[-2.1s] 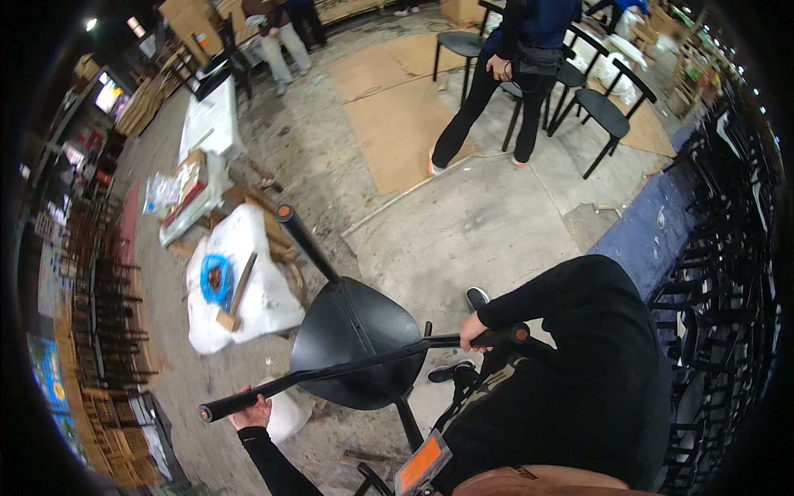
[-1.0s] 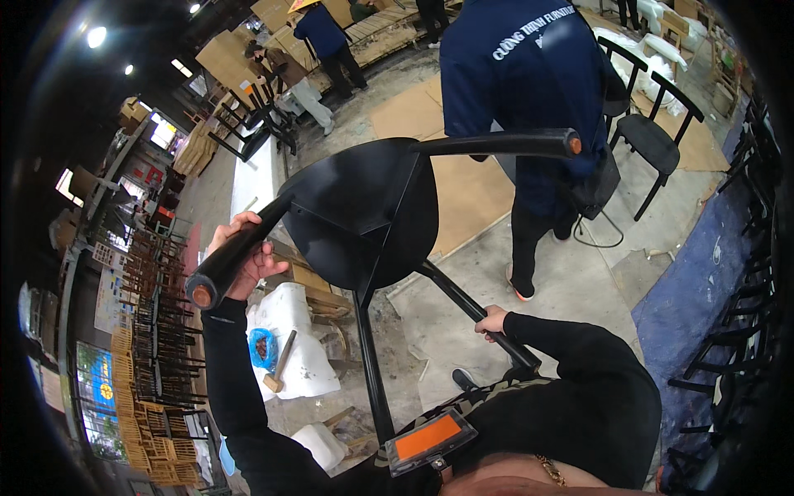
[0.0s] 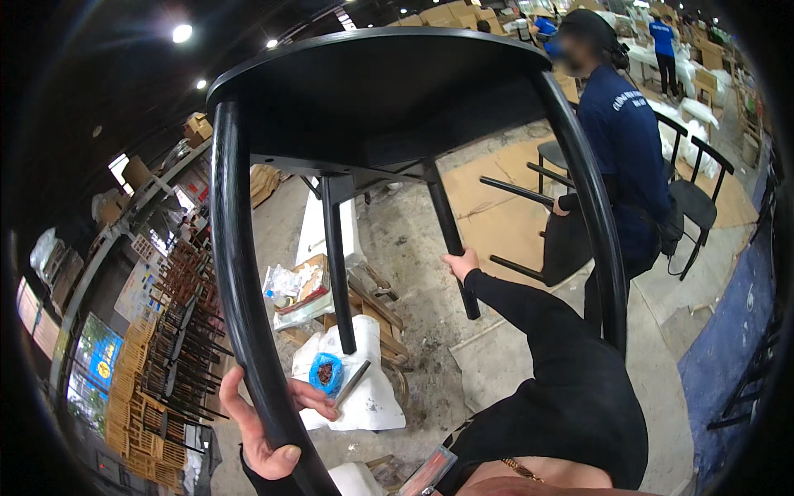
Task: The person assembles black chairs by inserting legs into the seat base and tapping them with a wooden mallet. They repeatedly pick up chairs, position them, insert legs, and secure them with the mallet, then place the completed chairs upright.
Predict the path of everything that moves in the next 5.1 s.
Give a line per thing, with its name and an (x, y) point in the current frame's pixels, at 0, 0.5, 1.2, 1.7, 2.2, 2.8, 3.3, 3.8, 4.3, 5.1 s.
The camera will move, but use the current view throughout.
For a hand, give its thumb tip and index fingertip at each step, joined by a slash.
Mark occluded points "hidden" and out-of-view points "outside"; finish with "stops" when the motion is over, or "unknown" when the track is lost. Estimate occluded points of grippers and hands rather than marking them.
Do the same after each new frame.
black wooden chair: (385, 118) (452, 177) (565, 190) (601, 184) (557, 189) (560, 179) (602, 175) (611, 196) (606, 210) hidden
left hand: (299, 448)/(233, 353) (388, 413)/(366, 386) (444, 133)/(476, 146) (498, 146)/(521, 143) (496, 176)/(507, 166) (514, 148)/(521, 142) (568, 129)/(565, 140) (594, 152)/(591, 161) (595, 172)/(589, 177) (634, 223)/(632, 221)
right hand: (442, 255)/(449, 253) (494, 204)/(499, 199) (574, 170)/(578, 170) (605, 157)/(608, 157) (588, 193)/(590, 195) (569, 201)/(567, 205) (603, 180)/(600, 184) (612, 203)/(609, 206) (601, 217)/(597, 220) (550, 303)/(543, 305)

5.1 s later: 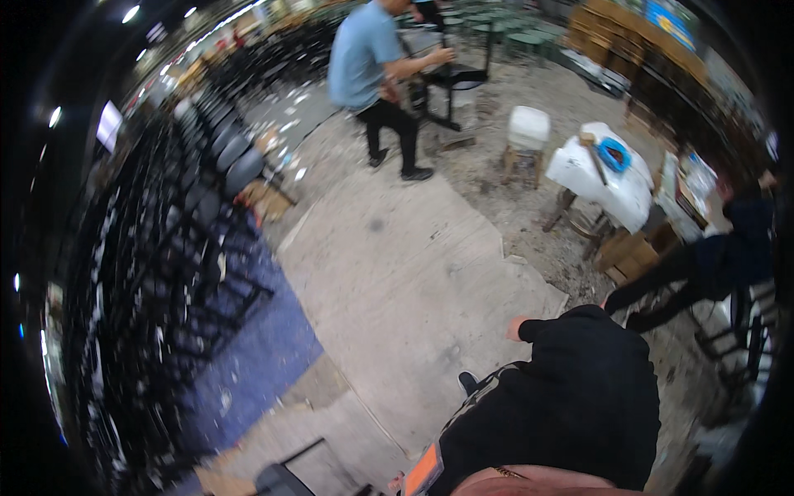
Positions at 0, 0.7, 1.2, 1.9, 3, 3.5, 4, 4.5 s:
wooden mallet: (593, 154) (593, 154) (593, 154) (591, 152) (588, 153) (591, 141) (618, 195) (630, 183)
left hand: (401, 461)/(403, 466) (337, 254)/(332, 249) (448, 179)/(444, 184) (454, 132)/(450, 135) (493, 136)/(492, 138) (553, 154)/(553, 156) (607, 162)/(606, 164) (615, 157)/(612, 157)
right hand: (505, 335)/(512, 333) (545, 295)/(547, 296) (585, 235)/(586, 243) (597, 177)/(603, 179) (591, 179)/(591, 183) (588, 166)/(595, 170) (600, 207)/(599, 214) (607, 193)/(607, 197)

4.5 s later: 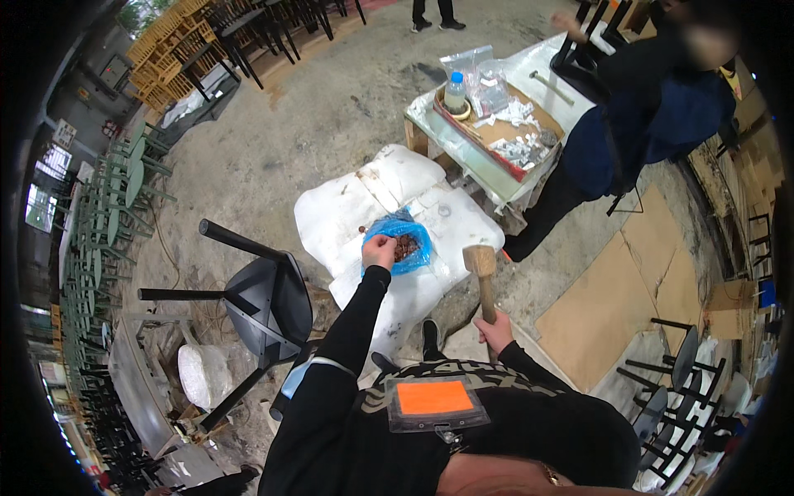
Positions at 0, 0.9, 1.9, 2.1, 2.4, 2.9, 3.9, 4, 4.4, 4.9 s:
wooden mallet: (484, 283) (273, 250) (315, 278) (315, 280) (314, 279) (295, 288) (207, 219) (208, 217) (176, 227) (199, 224)
small brown foot glide: hidden (274, 298) (203, 222) stops
left hand: (394, 239)/(391, 242) (286, 285)/(291, 283) (209, 217)/(211, 222) (209, 216)/(212, 221) (210, 215)/(213, 219) (211, 215)/(213, 219) (216, 217)/(217, 222) (218, 216)/(220, 221) (254, 216)/(239, 214) (252, 219)/(242, 216)
right hand: (475, 320)/(480, 321) (293, 282)/(296, 281) (344, 314)/(346, 304) (345, 317)/(346, 307) (344, 318)/(345, 308) (331, 322)/(332, 310) (241, 235)/(245, 214) (242, 233)/(251, 216) (222, 241)/(232, 226) (248, 230)/(256, 215)

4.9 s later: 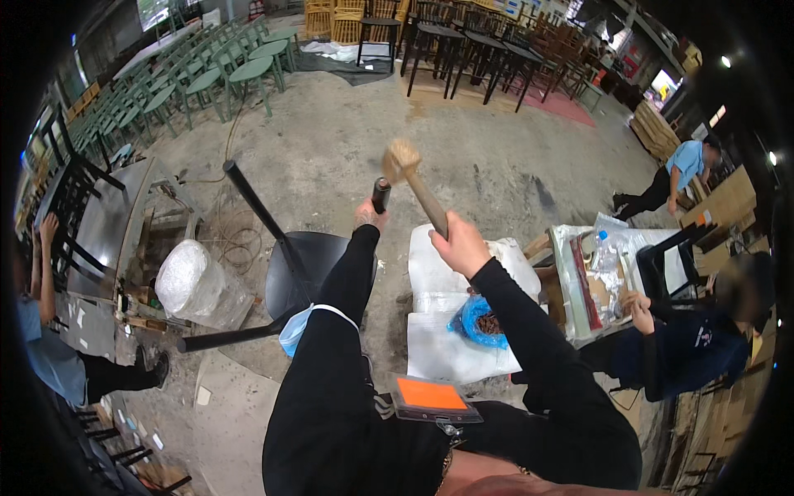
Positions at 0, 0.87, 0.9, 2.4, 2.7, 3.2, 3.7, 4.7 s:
wooden mallet: (421, 192) (503, 379) (504, 391) (460, 349) (414, 377) (406, 415) (391, 418) (359, 417)
small brown foot glide: hidden hidden hidden (446, 408) (362, 414) (322, 410) (327, 406) (321, 400)
left hand: (392, 211)/(382, 200) (426, 266)/(420, 273) (440, 282)/(436, 287) (434, 394)/(430, 396) (353, 397)/(354, 399) (320, 390)/(319, 394) (325, 386)/(324, 390) (327, 384)/(326, 387)
right hand: (437, 234)/(452, 227) (497, 407)/(502, 401) (495, 417)/(500, 413) (446, 395)/(444, 394) (400, 416)/(400, 412) (383, 441)/(387, 443) (375, 447)/(380, 447) (365, 450)/(380, 445)

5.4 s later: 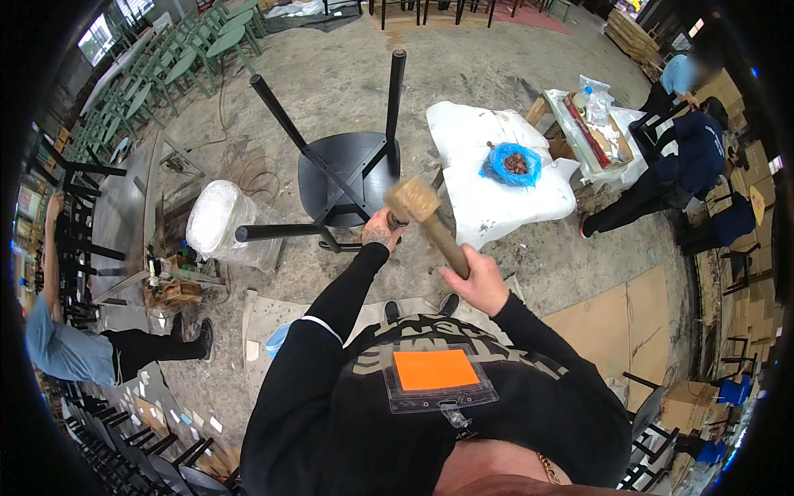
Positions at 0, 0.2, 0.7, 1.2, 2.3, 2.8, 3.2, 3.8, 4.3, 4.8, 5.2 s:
wooden mallet: (434, 227) (676, 299) (573, 195) (464, 241) (559, 303) (578, 236) (545, 136) (427, 143) (392, 129) (332, 85) (273, 70)
small brown foot glide: hidden hidden hidden hidden hidden hidden (284, 88) (251, 78) (254, 80) stops
left hand: (402, 230)/(393, 210) (399, 228)/(390, 211) (401, 221)/(391, 205) (402, 221)/(391, 203) (512, 165)/(508, 168) (511, 150)/(504, 151) (277, 87)/(278, 90) (247, 81)/(250, 81) stops
right hand: (447, 268)/(464, 263) (566, 281)/(552, 276) (508, 241)/(512, 238) (475, 272)/(484, 261) (554, 322)/(560, 327) (575, 257)/(579, 260) (538, 161)/(542, 165) (420, 174)/(428, 177) (386, 161)/(395, 162) (334, 111)/(343, 114) (279, 84)/(291, 89)

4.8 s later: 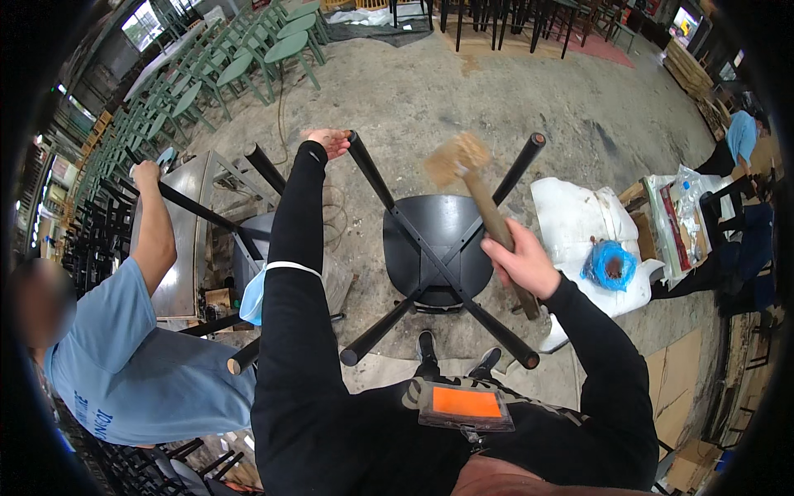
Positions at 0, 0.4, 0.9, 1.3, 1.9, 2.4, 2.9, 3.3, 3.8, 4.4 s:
wooden mallet: (480, 198) (384, 140) (383, 136) (381, 136) (376, 128) (352, 99) (368, 120) (492, 119) (446, 164) outside
left hand: (345, 132)/(347, 134) (340, 132)/(343, 132) (341, 137)/(345, 134) (342, 135)/(346, 134) (342, 135)/(343, 137) (375, 158)/(358, 153) (371, 159)/(358, 153) (374, 163)/(363, 165) (379, 165)/(348, 170) (380, 156)/(368, 153)
right hand: (484, 244)/(491, 243) (396, 168)/(408, 173) (393, 162)/(404, 167) (392, 162)/(405, 160) (387, 157)/(402, 152) (373, 141)/(390, 134) (388, 162)/(400, 151) (488, 191)/(494, 182) (465, 208)/(480, 197) outside/(456, 16)

